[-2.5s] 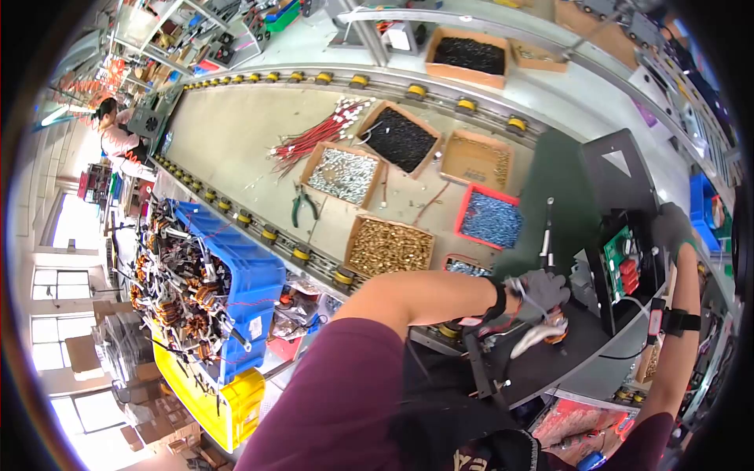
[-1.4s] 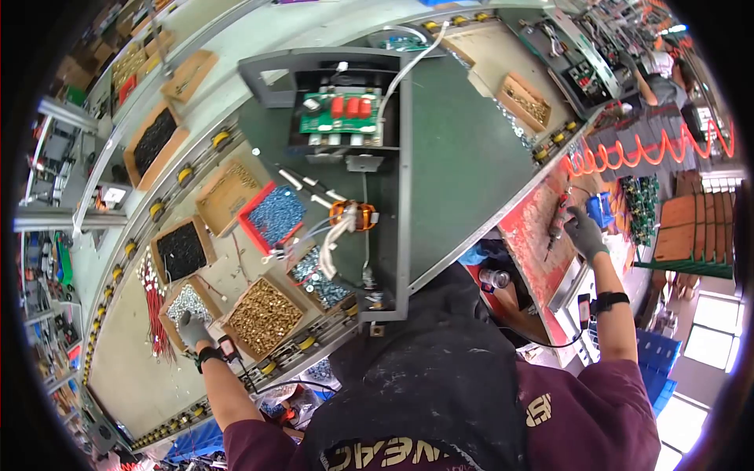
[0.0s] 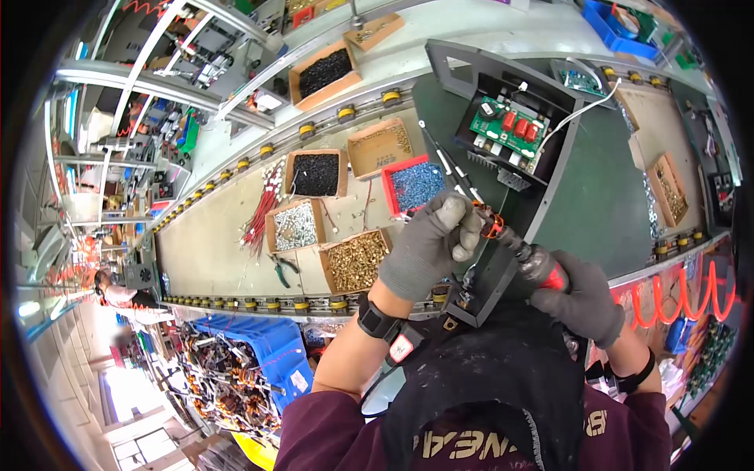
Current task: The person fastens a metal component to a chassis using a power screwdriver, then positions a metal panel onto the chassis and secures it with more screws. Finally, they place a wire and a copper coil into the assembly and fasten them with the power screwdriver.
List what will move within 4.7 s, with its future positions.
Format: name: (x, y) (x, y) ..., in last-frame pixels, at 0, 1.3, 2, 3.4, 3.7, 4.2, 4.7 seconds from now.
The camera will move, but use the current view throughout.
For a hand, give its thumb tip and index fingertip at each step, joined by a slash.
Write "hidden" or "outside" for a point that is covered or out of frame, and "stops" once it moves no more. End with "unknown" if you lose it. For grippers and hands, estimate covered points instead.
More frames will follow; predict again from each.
red and black power screwdriver: (536, 264) (566, 286) (564, 282) (571, 269) (569, 265) (571, 242) (578, 260)
copper coil with white leads: (488, 223) (488, 223) (495, 228) stops
left hand: (448, 200)/(466, 208) (445, 215)/(457, 186) (480, 228)/(487, 212) (486, 229)/(494, 211) (483, 225)/(496, 207) (490, 148)/(493, 171) (554, 180)/(546, 191)
right hand: (535, 300)/(545, 266) (563, 320)/(572, 285) (555, 309)/(570, 282) (565, 283)/(581, 258) (562, 284)/(584, 254) (561, 279)/(575, 246) (574, 296)/(576, 264)

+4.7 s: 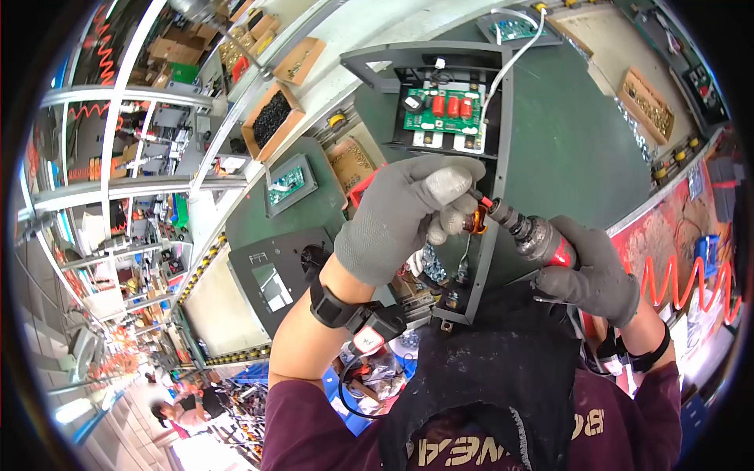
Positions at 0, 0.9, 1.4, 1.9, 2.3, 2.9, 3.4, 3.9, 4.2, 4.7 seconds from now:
red and black power screwdriver: (537, 239) (554, 246) (555, 243) (554, 243) (554, 243) (552, 242) (554, 242) (553, 242) (552, 243) (568, 243)
small silver screw: (470, 190) (520, 218) (520, 217) (521, 216) (520, 215) (518, 215) (521, 214) (519, 216) (518, 217) (532, 213)
left hand: (463, 170)/(472, 178) (454, 236)/(447, 211) (456, 228)/(454, 207) (454, 228)/(456, 209) (471, 227)/(471, 207) (481, 226)/(476, 202) (473, 229)/(469, 208) (456, 228)/(454, 214) (451, 226)/(448, 213) (445, 228)/(442, 213)
right hand: (537, 284)/(542, 241) (566, 276)/(566, 250) (568, 270)/(566, 244) (566, 269)/(566, 243) (565, 269)/(566, 245) (565, 265)/(562, 242) (567, 265)/(565, 242) (565, 266)/(564, 243) (564, 266)/(563, 244) (576, 266)/(576, 238)

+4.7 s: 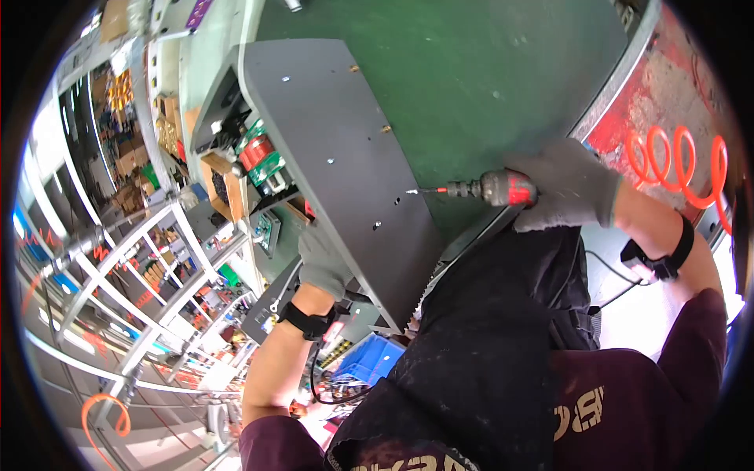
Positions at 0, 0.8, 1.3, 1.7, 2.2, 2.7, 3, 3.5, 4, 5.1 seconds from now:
red and black power screwdriver: (503, 188) (505, 229) (450, 238) (488, 228) (487, 239) (457, 230) (452, 215) (448, 213) (459, 205) (537, 96)
copper coil with white leads: hidden (329, 247) (329, 247) (329, 247) (329, 247) (343, 226) (344, 223) (348, 225) (343, 217) (334, 230)
small silver screw: (411, 192) (333, 229) (333, 229) (333, 229) (333, 229) (333, 229) (333, 229) (333, 229) (333, 229) hidden
left hand: (356, 234)/(349, 217) (324, 300)/(324, 282) (445, 249)/(445, 210) (480, 245)/(485, 227) (425, 282)/(397, 271) (383, 256)/(352, 221) (381, 255)/(352, 222) (380, 256)/(358, 224) (382, 256)/(353, 225) (427, 133)/(429, 128)
right hand: (526, 219)/(516, 173) (525, 276)/(512, 206) (510, 276)/(495, 218) (565, 246)/(535, 222) (497, 279)/(464, 208) (479, 275)/(448, 210) (488, 247)/(441, 196) (477, 245)/(440, 199) (491, 235)/(445, 183) (571, 87)/(573, 69)

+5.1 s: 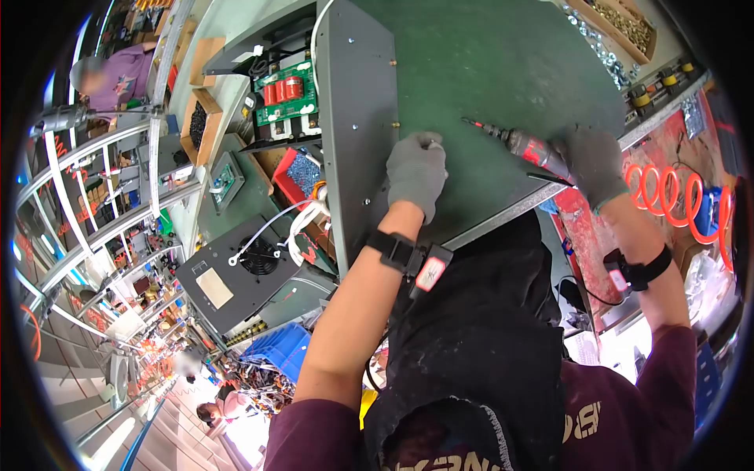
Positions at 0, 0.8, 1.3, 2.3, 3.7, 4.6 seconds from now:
red and black power screwdriver: (530, 150) (474, 225) (457, 220) (443, 209) (469, 205) (450, 193)
small silver screw: hidden (369, 167) (349, 165) (346, 173) (394, 188) (386, 188)
left hand: (435, 144)/(436, 141) (342, 155)/(373, 152) (326, 157)/(354, 145) (323, 172)/(343, 156) (353, 205)/(348, 202) (354, 200)/(346, 198)
right hand: (560, 152)/(568, 140) (488, 256)/(492, 205) (480, 259)/(484, 211) (468, 256)/(460, 199) (480, 249)/(481, 204) (474, 218)/(468, 186)

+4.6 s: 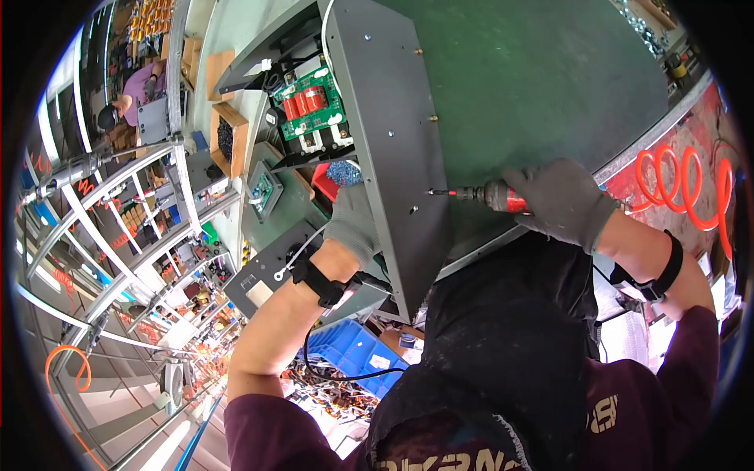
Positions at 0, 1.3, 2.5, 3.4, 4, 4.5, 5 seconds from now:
red and black power screwdriver: (501, 197) (497, 220) hidden (582, 294) hidden hidden hidden
silver long-shaft power driver: (68, 174) (68, 174) hidden hidden (354, 108) (366, 107) (353, 124)
small silver screw: (431, 192) (419, 205) hidden hidden hidden hidden hidden
left hand: (399, 205)/(390, 203) (390, 207)/(387, 209) (379, 275)/(398, 262) (426, 255)/(426, 247) (354, 280)/(377, 267) (359, 273)/(375, 265) (365, 269)/(377, 262)
right hand: (527, 216)/(518, 182) (529, 247)/(511, 185) (614, 85)/(618, 25) unknown

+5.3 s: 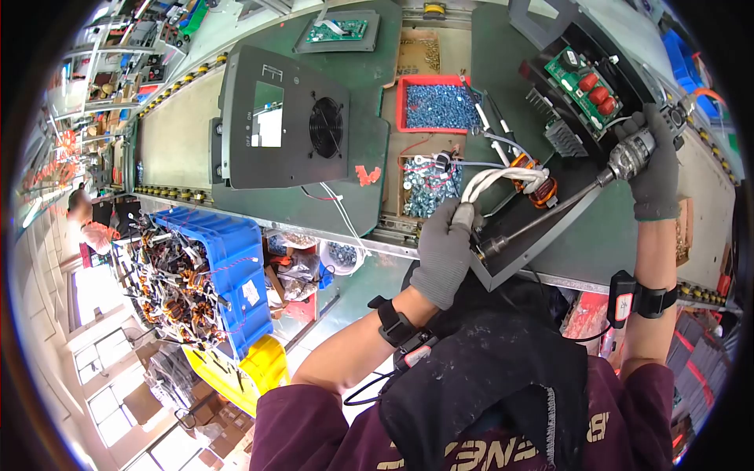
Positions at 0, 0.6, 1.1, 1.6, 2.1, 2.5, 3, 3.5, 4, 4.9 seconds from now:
dark metal chassis with circuit board: (563, 147) (563, 147) (563, 147) (561, 109) (560, 139) (564, 130) (564, 102) (554, 132) (568, 133) (543, 174)
left hand: (464, 209)/(470, 207) (443, 190)/(448, 187) (406, 136)/(405, 118) (527, 93)/(515, 83) (581, 128)/(577, 115) (594, 130)/(592, 118) (588, 127)/(581, 118) (419, 218)/(405, 199) (465, 249)/(468, 241) (409, 225)/(409, 218)

